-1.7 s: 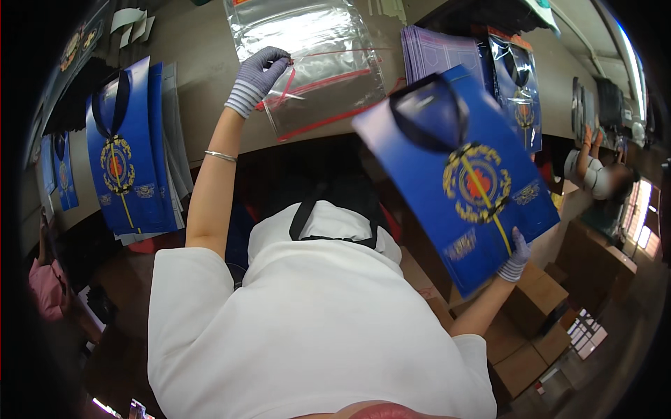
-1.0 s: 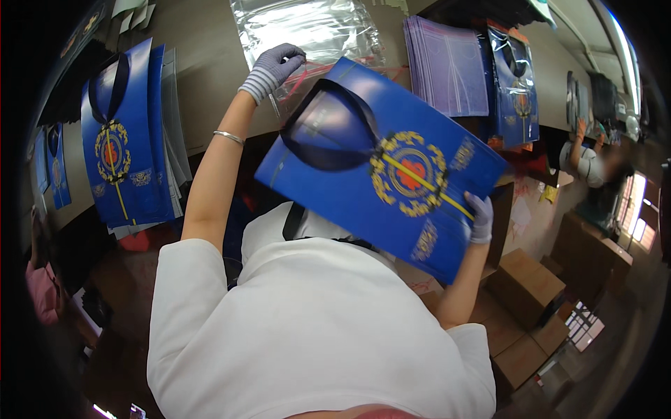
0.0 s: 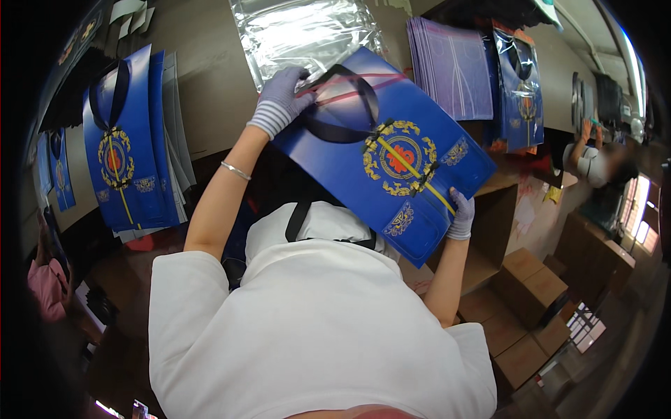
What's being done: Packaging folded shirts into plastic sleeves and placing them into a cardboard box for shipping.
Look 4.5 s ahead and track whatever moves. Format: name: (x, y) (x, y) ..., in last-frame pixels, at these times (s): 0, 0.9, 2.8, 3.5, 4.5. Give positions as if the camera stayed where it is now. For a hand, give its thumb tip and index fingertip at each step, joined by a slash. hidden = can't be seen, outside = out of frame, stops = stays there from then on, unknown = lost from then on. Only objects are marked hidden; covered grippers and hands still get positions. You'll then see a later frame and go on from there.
blue paper shirt with gold emblem: (386, 152) (399, 146) (350, 89) (311, 55) (336, 45)
clear plastic sleeve with orange header: (309, 42) (314, 48) (349, 83) (311, 53) (336, 45)
purple paper trousers: (458, 71) (458, 71) (458, 71) (458, 71) (445, 147)
left hand: (315, 94)/(306, 78) (287, 104)/(284, 102) (318, 181)/(316, 175) (307, 150)/(309, 149) (357, 73)/(356, 72)
right hand: (454, 190)/(453, 176) (454, 194)/(455, 184) (413, 155)/(403, 150) (382, 127)/(380, 130) (438, 211)/(426, 207)

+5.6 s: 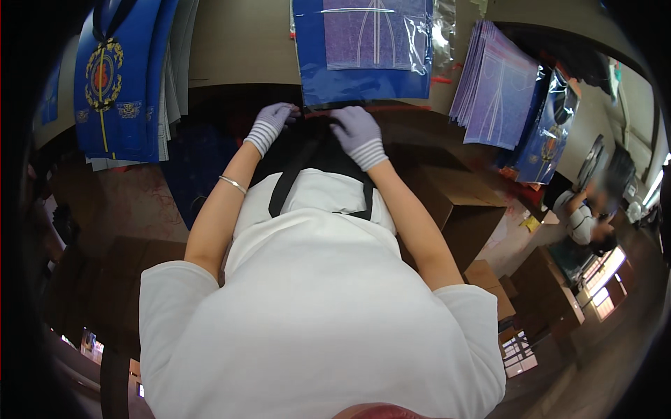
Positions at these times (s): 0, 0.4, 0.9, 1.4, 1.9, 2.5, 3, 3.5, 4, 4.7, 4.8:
blue paper shirt with gold emblem: (362, 42) (361, 45) (338, 38) (349, 9) (538, 154) (555, 146) (558, 140) stops
clear plastic sleeve with orange header: (362, 42) (361, 45) (338, 38) (351, 6) (537, 149) (556, 146) stops
purple paper trousers: (367, 31) (367, 31) (348, 35) (354, 13) hidden hidden (562, 142) stops
blue paper shirt with gold emblem: (108, 71) (108, 71) (108, 71) (108, 71) (108, 71) (108, 71) hidden (380, 113) (462, 87) (480, 79) (481, 80)
clear plastic sleeve with orange header: (445, 42) (445, 42) (445, 42) (445, 42) (445, 42) (445, 42) (445, 42) (445, 42) (445, 42) outside outside
left hand: (290, 106)/(297, 108) (293, 97)/(298, 100) (272, 83)/(296, 87) (222, 52)/(242, 41) (217, 55)/(237, 46) (187, 37)/(180, 25) unknown
right hand: (335, 126)/(334, 116) (320, 115)/(322, 108) (400, 175)/(401, 166) (418, 57)/(420, 55) (581, 233)/(587, 220) (558, 107)/(557, 101) (447, 124)/(442, 109) (411, 158)/(449, 134) (424, 145)/(444, 127) (434, 139)/(447, 133) (433, 132)/(446, 129)

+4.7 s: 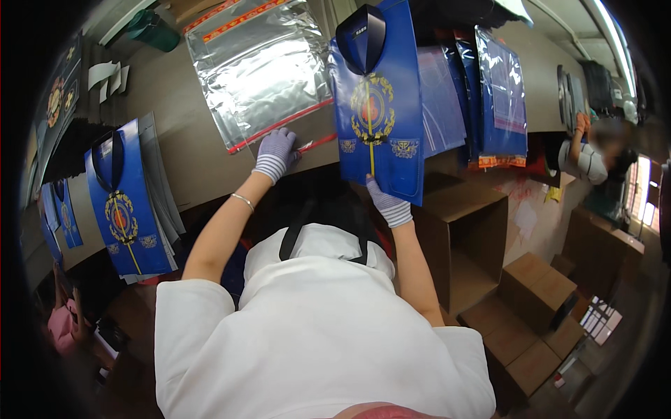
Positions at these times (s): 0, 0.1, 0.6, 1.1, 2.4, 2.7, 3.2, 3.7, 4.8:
blue paper shirt with gold emblem: (377, 103) (378, 103) (405, 181) (399, 172) (367, 179) (373, 175) (374, 173) (356, 158) (314, 141)
clear plastic sleeve with orange header: (267, 75) (269, 74) (270, 86) (264, 80) (272, 88) (269, 80) (269, 85) (279, 73) (295, 83)
left hand: (295, 148)/(291, 140) (294, 144)/(292, 138) (290, 117)/(291, 122) (248, 93)/(248, 91) (262, 156)/(258, 152) (278, 149)/(269, 139) (267, 146)/(264, 146) (273, 148)/(270, 144) (256, 151)/(254, 148)
right hand: (367, 177)/(378, 165) (362, 172)/(375, 162) (430, 254)/(435, 245) (433, 248)/(445, 236) (422, 227)/(421, 213) (424, 226)/(424, 214) (422, 227)/(421, 216) (388, 217)/(390, 206) (372, 120)/(372, 111)

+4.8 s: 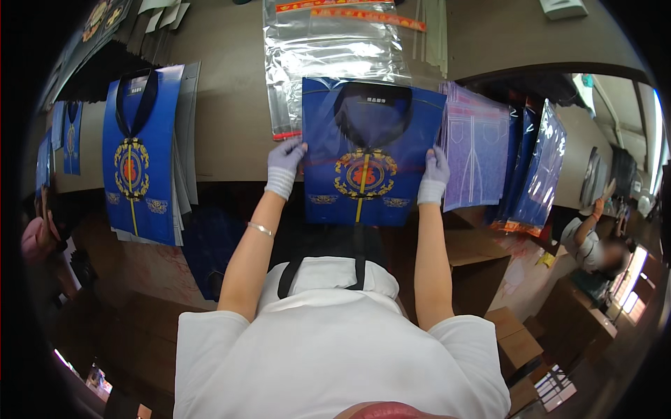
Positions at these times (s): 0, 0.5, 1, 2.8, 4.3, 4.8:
blue paper shirt with gold emblem: (367, 155) (347, 141) (382, 112) (354, 126) (322, 117) (338, 90)
clear plastic sleeve with orange header: (367, 89) (345, 133) (382, 114) (354, 124) (322, 117) (337, 86)
purple paper trousers: (475, 149) (475, 149) (475, 149) (361, 109) (330, 111) (351, 83)
left hand: (304, 145)/(301, 140) (303, 226)/(301, 227) (332, 254)/(340, 252) (350, 181)/(353, 175) (254, 153)/(283, 152) (222, 140)/(241, 129)
right hand: (430, 155)/(432, 146) (400, 212)/(400, 206) (363, 205)/(344, 196) (350, 171)/(353, 159) (352, 204)/(349, 197) (374, 94)/(390, 95)

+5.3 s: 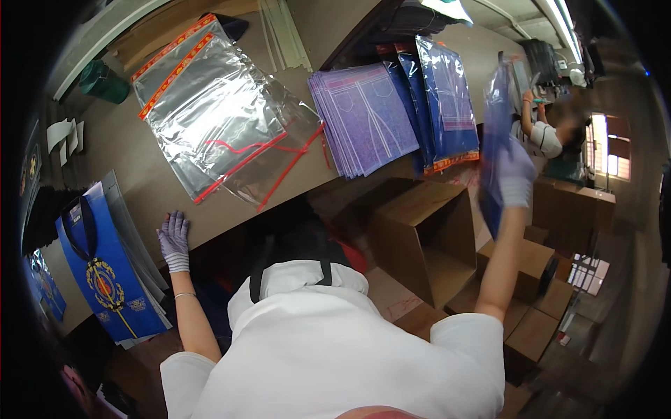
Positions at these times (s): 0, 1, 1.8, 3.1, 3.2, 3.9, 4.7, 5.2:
blue paper shirt with gold emblem: (495, 147) (440, 107) stops
clear plastic sleeve with orange header: (495, 141) (439, 102) stops
blue paper shirt with gold emblem: (102, 274) (93, 280) (92, 267) (346, 155) (351, 159) (333, 202) (305, 217) (314, 205)
clear plastic sleeve with orange header: (225, 120) (225, 120) (225, 120) (229, 129) (228, 129) (218, 131) (212, 135) (216, 141)
left hand: (156, 227)/(168, 213) (101, 267)/(88, 245) (66, 245)/(49, 239) (258, 171)/(257, 164) (260, 174)/(260, 166) (203, 134)/(202, 132) (216, 191)/(214, 185) (210, 216)/(207, 213)
right hand: (500, 145)/(500, 134) (372, 121)/(379, 104) (254, 258)/(244, 242) (364, 212)/(366, 207) (371, 216)/(372, 212) (374, 254)/(374, 242) (376, 237)/(369, 218) (371, 236)/(368, 220)

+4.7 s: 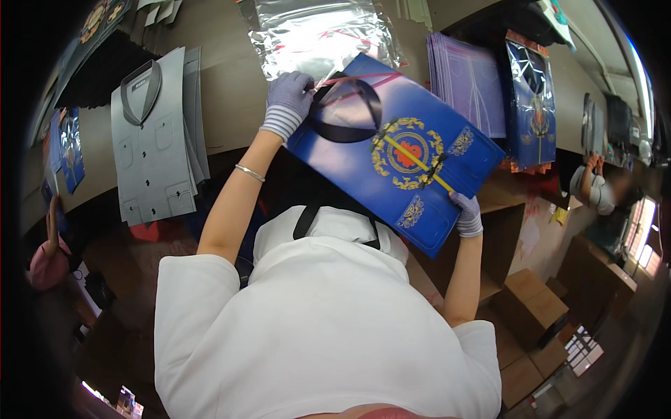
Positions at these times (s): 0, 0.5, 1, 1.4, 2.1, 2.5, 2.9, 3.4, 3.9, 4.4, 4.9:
blue paper shirt with gold emblem: (390, 150) (401, 143) (360, 121) (356, 115) (362, 103) (358, 105) (367, 91) (389, 42) (420, 27) (402, 13) (378, 26)
clear plastic sleeve with orange header: (325, 40) (325, 46) (324, 37) (325, 28) (332, 32) (345, 63) (364, 79) (383, 38) (416, 23) (400, 11) (370, 18)
thin red plastic strip: (340, 63) (340, 63) (340, 63) (340, 63) (340, 63) (340, 63) (340, 63) (340, 63) (433, 20) (300, 170) hidden
left hand: (309, 92)/(309, 85) (292, 114)/(290, 110) (296, 83)/(297, 86) (295, 84)/(283, 88) (299, 100)/(296, 100) (311, 157)/(309, 159) (327, 188)/(332, 184) (322, 92)/(324, 70) (370, 36)/(368, 12) (270, 211)/(267, 197) (318, 77)/(320, 60)
right hand: (453, 194)/(449, 176) (447, 193)/(446, 179) (387, 199)/(388, 209) (396, 48)/(401, 46) (416, 75)/(415, 71) (419, 131)/(421, 127) (404, 155)/(398, 155) (427, 121)/(432, 123) (453, 105)/(461, 100) (441, 73)/(444, 69) (425, 80)/(427, 80)

